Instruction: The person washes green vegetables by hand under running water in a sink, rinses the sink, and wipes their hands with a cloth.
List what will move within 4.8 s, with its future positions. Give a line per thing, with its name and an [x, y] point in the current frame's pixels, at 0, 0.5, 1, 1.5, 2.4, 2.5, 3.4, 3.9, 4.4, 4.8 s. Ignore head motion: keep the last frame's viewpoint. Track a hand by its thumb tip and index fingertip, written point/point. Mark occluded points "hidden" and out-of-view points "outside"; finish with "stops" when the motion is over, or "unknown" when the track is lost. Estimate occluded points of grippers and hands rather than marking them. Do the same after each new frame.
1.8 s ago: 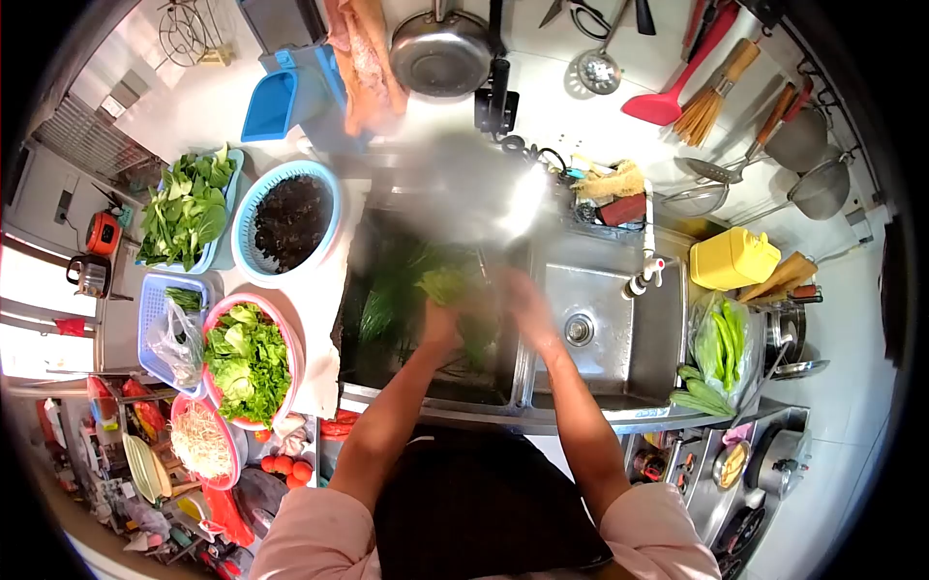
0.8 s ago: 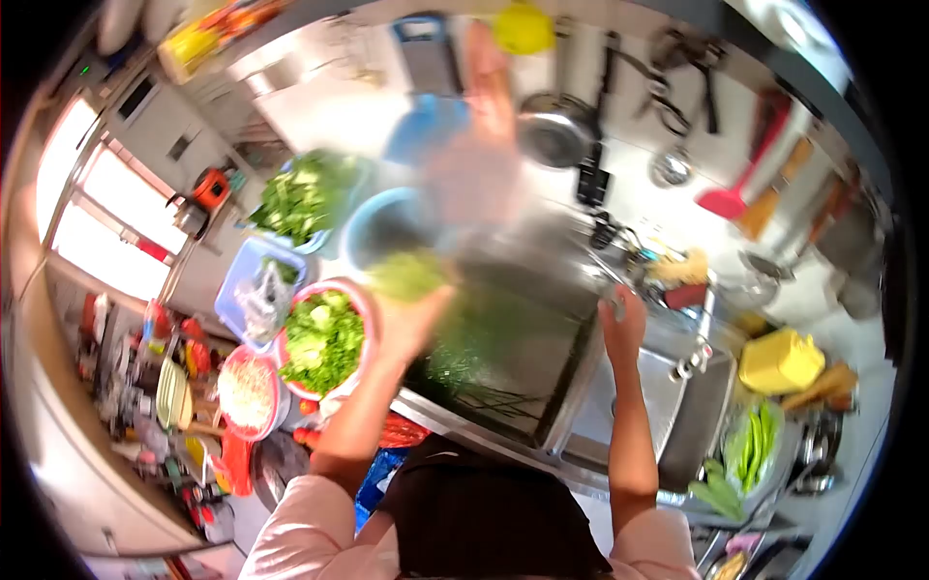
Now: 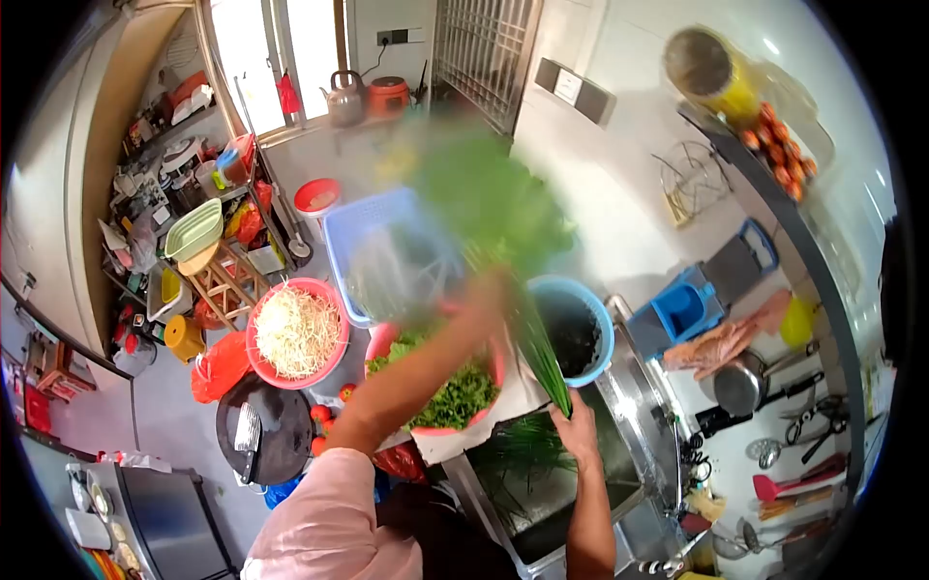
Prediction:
bunch of green chives: [520, 316] [434, 236] [426, 242] [423, 263] stops
bunch of green chives: [525, 447] [525, 447] [525, 447] [525, 447] [525, 447] [525, 447] [525, 447] [534, 463] [522, 461] [547, 452]
left hand: [507, 263]/[513, 272] [416, 182]/[416, 185] [409, 235]/[412, 226] [380, 276]/[386, 269] [514, 463]/[511, 460] [495, 464]/[492, 461] [536, 439]/[531, 433] [562, 449]/[563, 441] [541, 437]/[525, 430] [565, 448]/[567, 433]
right hand: [553, 408]/[561, 389] [452, 264]/[463, 247] [453, 283]/[462, 270] [570, 438]/[570, 432] [522, 506]/[527, 502] [513, 502]/[516, 498] [542, 488]/[544, 488] [574, 452]/[571, 459] [569, 462]/[564, 467] [582, 458]/[578, 459]

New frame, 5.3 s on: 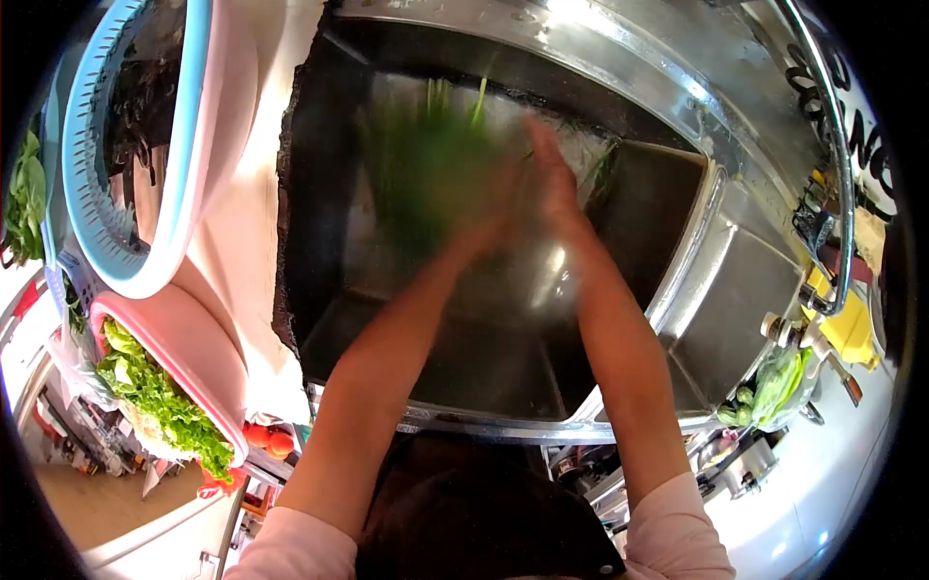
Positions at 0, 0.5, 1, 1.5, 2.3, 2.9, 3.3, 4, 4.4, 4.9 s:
bunch of green chives: [433, 171] [431, 160] [425, 166] [428, 167] [424, 163] [432, 162] [438, 165] [463, 188] [467, 194] [472, 185]
left hand: [515, 195]/[507, 176] [488, 195]/[479, 179] [486, 212]/[483, 200] [497, 214]/[495, 212] [487, 212]/[484, 208] [446, 168]/[426, 155] [389, 141]/[384, 133] [457, 153]/[423, 122] [466, 176]/[440, 132] [459, 142]/[441, 127]
right hand: [538, 152]/[537, 138] [555, 217]/[566, 209] [543, 158]/[544, 156] [551, 161]/[548, 169] [569, 178]/[583, 169] [494, 131]/[490, 136] [458, 90]/[475, 98] [472, 134]/[475, 131] [489, 154]/[505, 148] [489, 114]/[480, 125]

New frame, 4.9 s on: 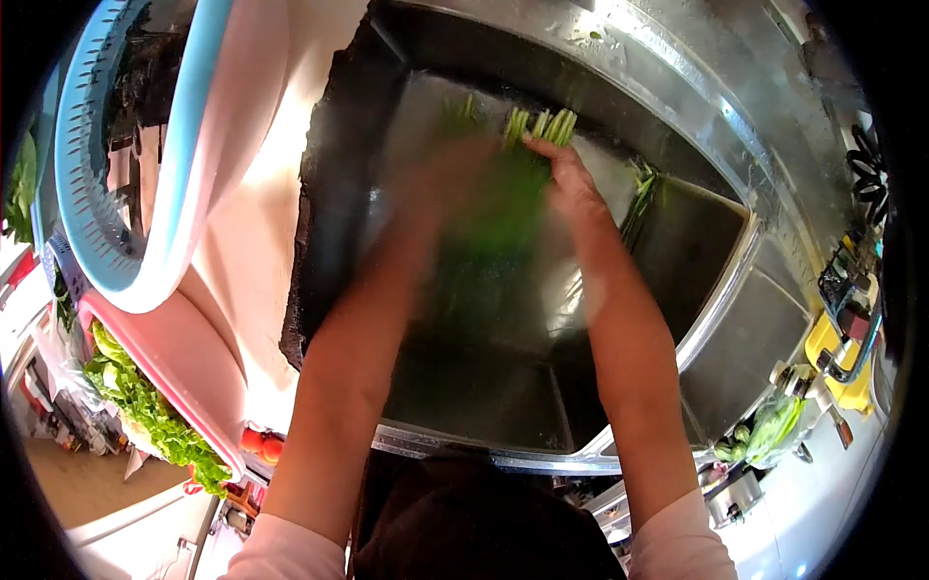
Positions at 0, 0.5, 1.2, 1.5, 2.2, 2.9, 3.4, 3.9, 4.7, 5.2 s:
bunch of green chives: [501, 203] [487, 193] [489, 194] [491, 191] [494, 194] [487, 196] [500, 196] [547, 231] [523, 240] [517, 280]
left hand: [501, 160]/[479, 140] [485, 127]/[455, 111] [478, 150]/[478, 147] [475, 155]/[452, 174] [468, 160]/[466, 174] [496, 187]/[477, 182] [505, 217]/[483, 200] [525, 235]/[528, 221] [516, 212]/[522, 211] [477, 192]/[461, 183]
right hand: [531, 132]/[518, 142] [531, 123]/[523, 128] [533, 179]/[542, 188] [536, 175]/[541, 180] [556, 169]/[558, 174] [524, 178]/[542, 171] [507, 198]/[524, 198] [550, 226]/[537, 228] [507, 263]/[527, 232] [506, 287]/[525, 264]

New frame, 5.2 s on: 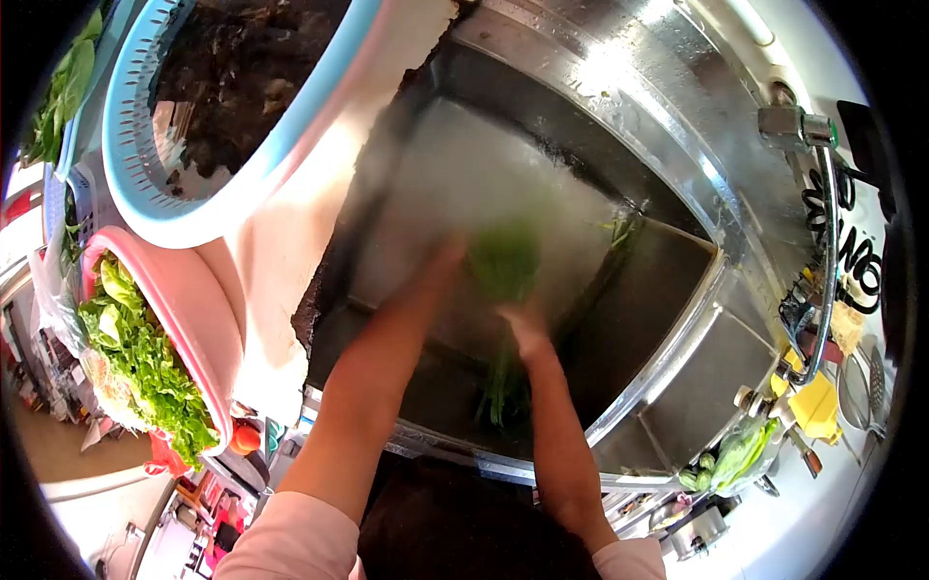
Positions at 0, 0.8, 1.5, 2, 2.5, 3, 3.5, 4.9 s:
bunch of green chives: [507, 297] [507, 301] [507, 309] [504, 312] [535, 289] [652, 308] [557, 278] [562, 271]
left hand: [482, 213]/[467, 205] [485, 216]/[471, 208] [482, 174]/[479, 177] [480, 205]/[484, 202] [420, 189]/[420, 191] [411, 220]/[445, 215] [420, 189]/[453, 186] [441, 249]/[452, 259]
right hand: [496, 303]/[514, 285] [498, 313]/[507, 296] [502, 323]/[504, 302] [501, 332]/[500, 298] [518, 300]/[541, 290] [598, 383]/[630, 355] [535, 309]/[550, 284] [552, 304]/[574, 279]

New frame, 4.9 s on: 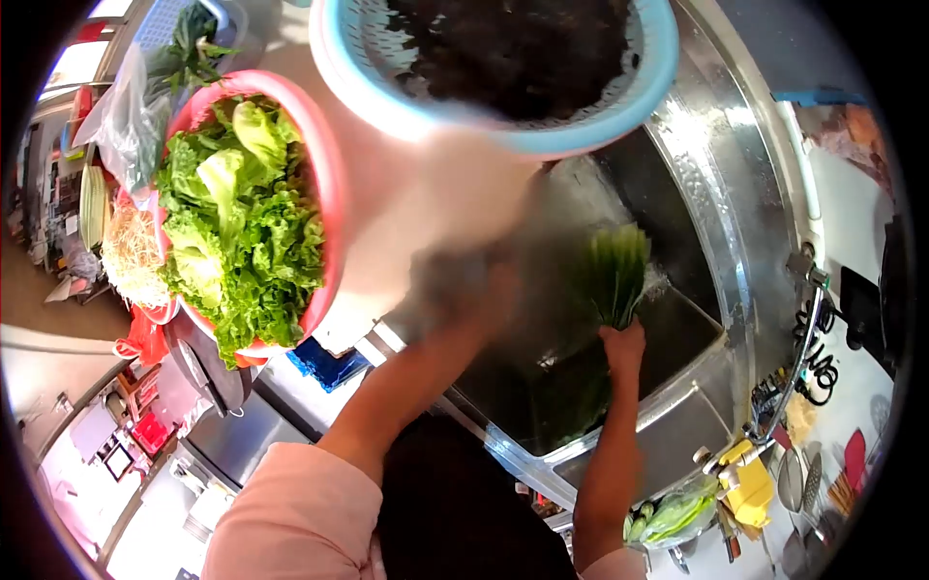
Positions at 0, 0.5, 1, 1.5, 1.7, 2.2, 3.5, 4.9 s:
bunch of green chives: [613, 304] [568, 320] [666, 311] [608, 294] [581, 297] [740, 379] [661, 354] [541, 301]
left hand: [518, 249]/[518, 261] [536, 253]/[564, 264] [513, 234]/[547, 244] [512, 193]/[536, 206] [501, 215]/[514, 226] [509, 208]/[549, 227] [536, 252]/[532, 250] [548, 227]/[547, 230]
right hand: [598, 326]/[617, 314] [557, 328]/[609, 301] [627, 346]/[646, 338] [571, 316]/[588, 310] [572, 311]/[577, 316] [690, 381]/[702, 381] [637, 375]/[641, 377] [582, 250]/[587, 250]

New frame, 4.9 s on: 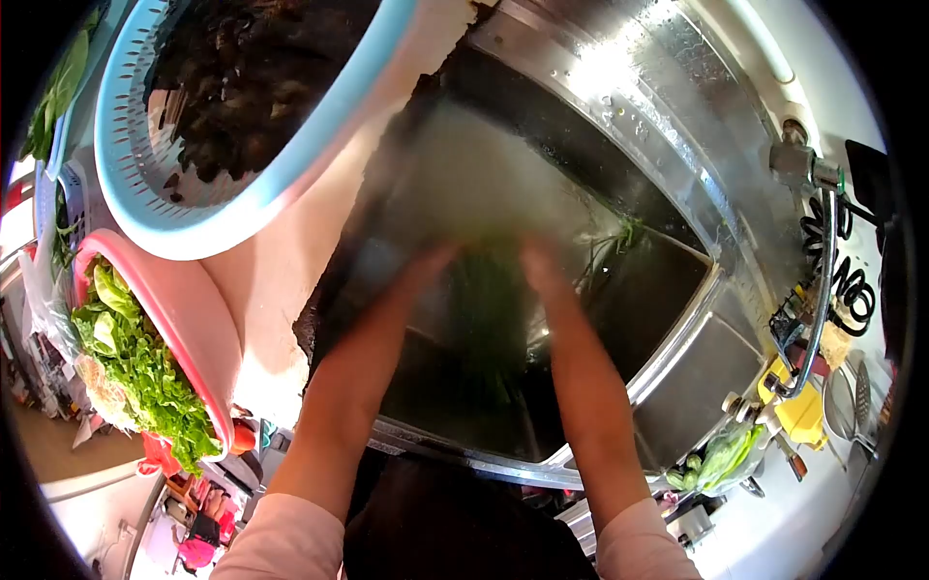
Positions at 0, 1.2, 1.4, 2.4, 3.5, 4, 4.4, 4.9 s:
bunch of green chives: [486, 297] [656, 404] [716, 511] [592, 497] [487, 358] [436, 378] [450, 348] [451, 333]
long chrome faucet spout: [824, 283] [824, 283] [824, 283] [773, 383] [708, 381] stops
left hand: [463, 215]/[469, 215] [628, 417]/[639, 356] [692, 555]/[733, 491] [637, 489]/[657, 428] [469, 329]/[488, 307] [425, 352]/[435, 327] [431, 310]/[438, 287] [446, 300]/[444, 273]
right hand: [507, 226]/[522, 220] [667, 441]/[670, 384] [712, 528]/[731, 450] [739, 521]/[790, 423] [474, 339]/[481, 317] [428, 349]/[441, 339] [417, 310]/[438, 294] [448, 292]/[465, 266]

